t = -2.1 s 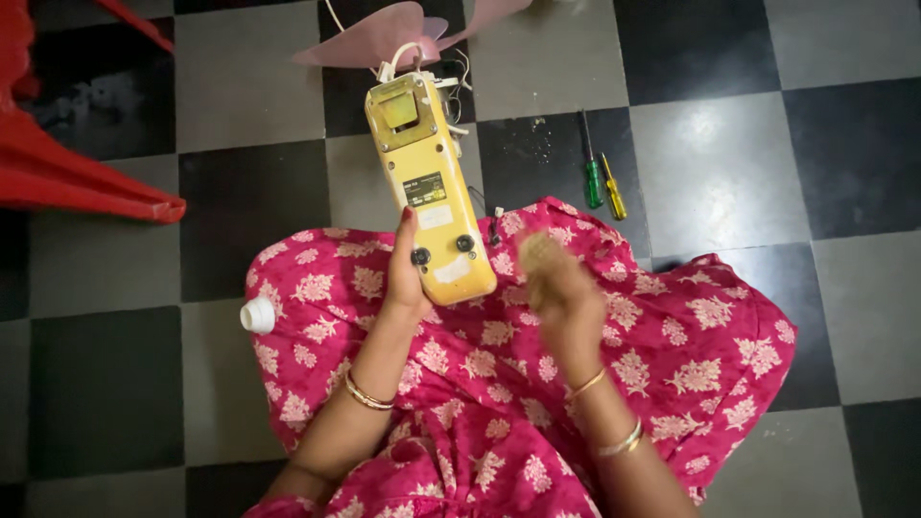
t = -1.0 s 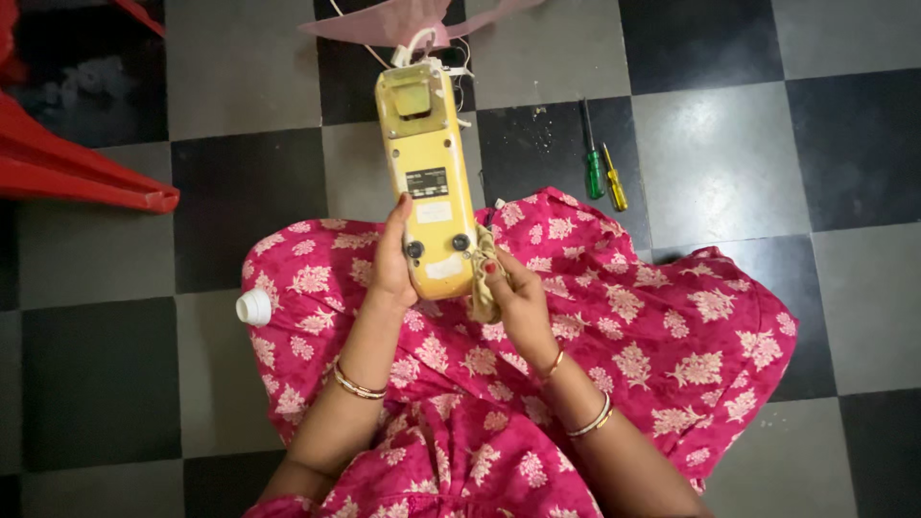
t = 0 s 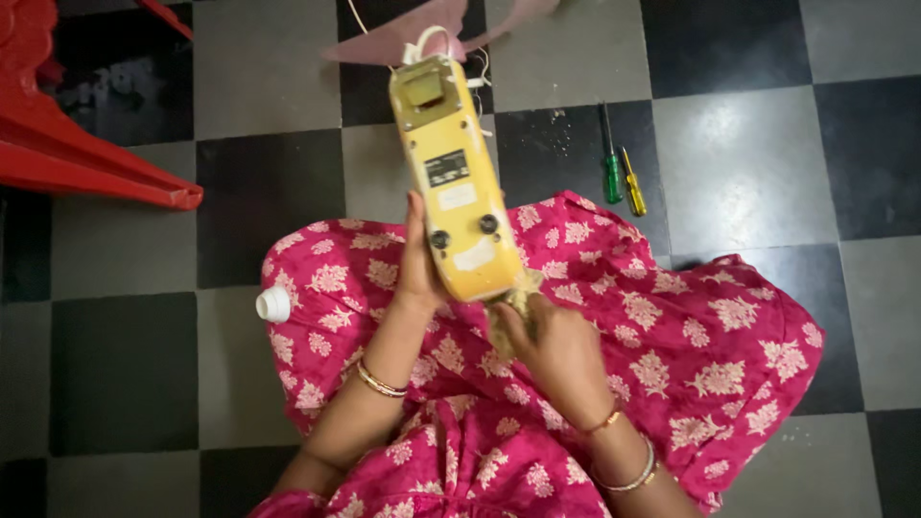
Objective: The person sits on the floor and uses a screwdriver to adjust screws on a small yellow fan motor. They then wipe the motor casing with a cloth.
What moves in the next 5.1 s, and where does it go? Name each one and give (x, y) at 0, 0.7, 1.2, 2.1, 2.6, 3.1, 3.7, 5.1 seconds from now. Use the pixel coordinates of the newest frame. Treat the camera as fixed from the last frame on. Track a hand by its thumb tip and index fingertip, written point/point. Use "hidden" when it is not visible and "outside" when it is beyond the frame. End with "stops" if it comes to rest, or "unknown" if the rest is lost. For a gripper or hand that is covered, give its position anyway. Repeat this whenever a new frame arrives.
small yellow fan with pink blades: (446, 152) (464, 156) (500, 151) (480, 149) (452, 151) (460, 159) (451, 149) (439, 152)
crumpled pale yellow cloth: (511, 311) (481, 113) (503, 162) (482, 298) (447, 200) (469, 202) (446, 161) (493, 273)
left hand: (411, 192)/(474, 175) (427, 198)/(487, 187) (437, 210)/(485, 197) (392, 205)/(484, 194) (407, 211)/(465, 192) (416, 215)/(467, 199) (413, 208)/(467, 191) (414, 206)/(456, 187)
right hand: (502, 314)/(524, 327) (499, 154)/(504, 115) (438, 213)/(450, 200) (456, 340)/(452, 314) (448, 227)/(453, 210) (448, 230)/(455, 215) (451, 194)/(430, 185) (485, 292)/(472, 285)

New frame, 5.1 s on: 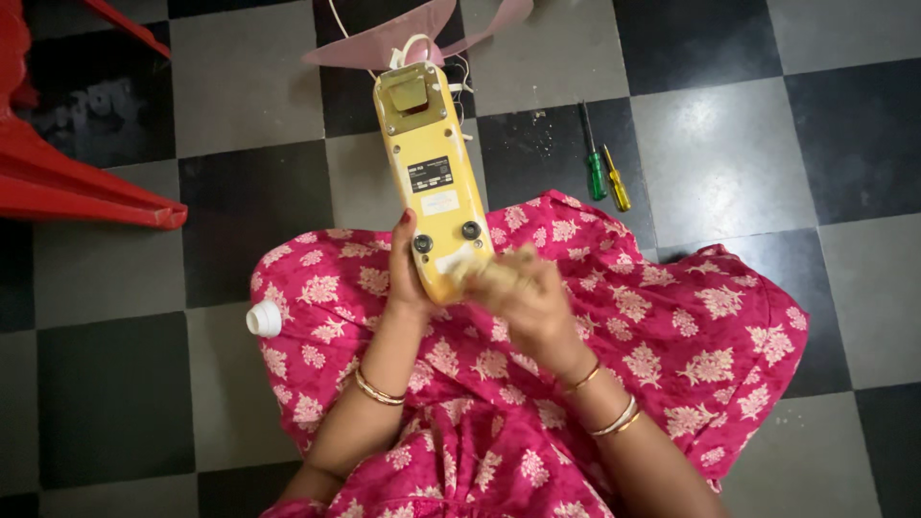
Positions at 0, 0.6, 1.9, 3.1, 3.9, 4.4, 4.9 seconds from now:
small yellow fan with pink blades: (427, 160) (418, 169) (444, 187) (422, 155) (409, 167) (379, 188) (380, 198)
crumpled pale yellow cloth: (485, 276) (438, 124) (479, 265) (452, 297) (475, 228) (417, 275) (426, 135)
left hand: (405, 214)/(446, 193) (399, 216)/(437, 198) (403, 219)/(457, 211) (403, 180)/(443, 175) (390, 193)/(422, 176) (344, 221)/(376, 206) (351, 236)/(374, 222)
right hand: (478, 295)/(465, 289) (466, 149)/(435, 108) (472, 285)/(462, 274) (453, 335)/(433, 308) (480, 234)/(479, 202) (433, 284)/(415, 252) (431, 143)/(430, 125)

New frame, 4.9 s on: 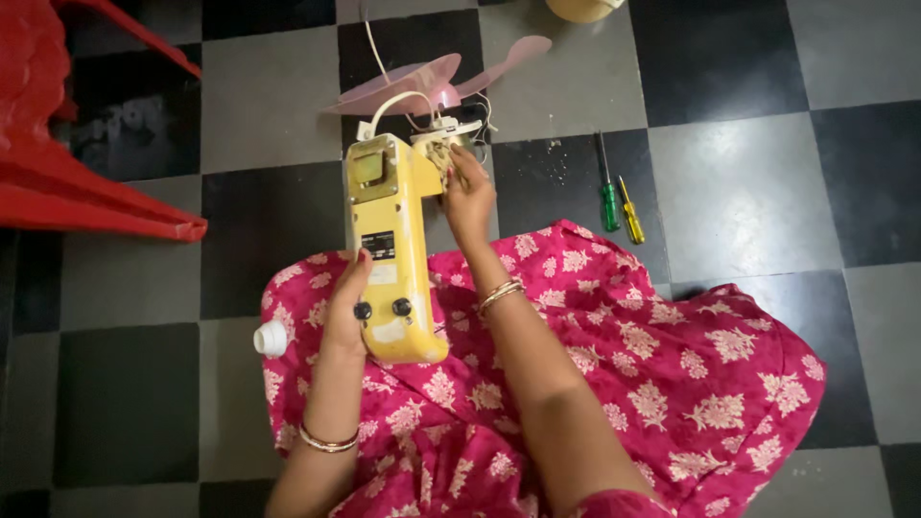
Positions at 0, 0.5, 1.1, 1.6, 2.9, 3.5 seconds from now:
small yellow fan with pink blades: (393, 219) (372, 227) (374, 223) (464, 233) (459, 222) (474, 222)
crumpled pale yellow cloth: (443, 155) (415, 161) (418, 150) (421, 212) (451, 254) (400, 209)
left hand: (363, 256)/(387, 241) (335, 271)/(362, 258) (339, 273)/(359, 256) (412, 261)/(441, 241) (452, 304)/(455, 257) (393, 219)/(382, 196)
right hand: (447, 163)/(448, 145) (436, 177)/(426, 151) (432, 168)/(428, 150) (454, 207)/(461, 176) (461, 266)/(459, 239) (451, 285)/(523, 211)

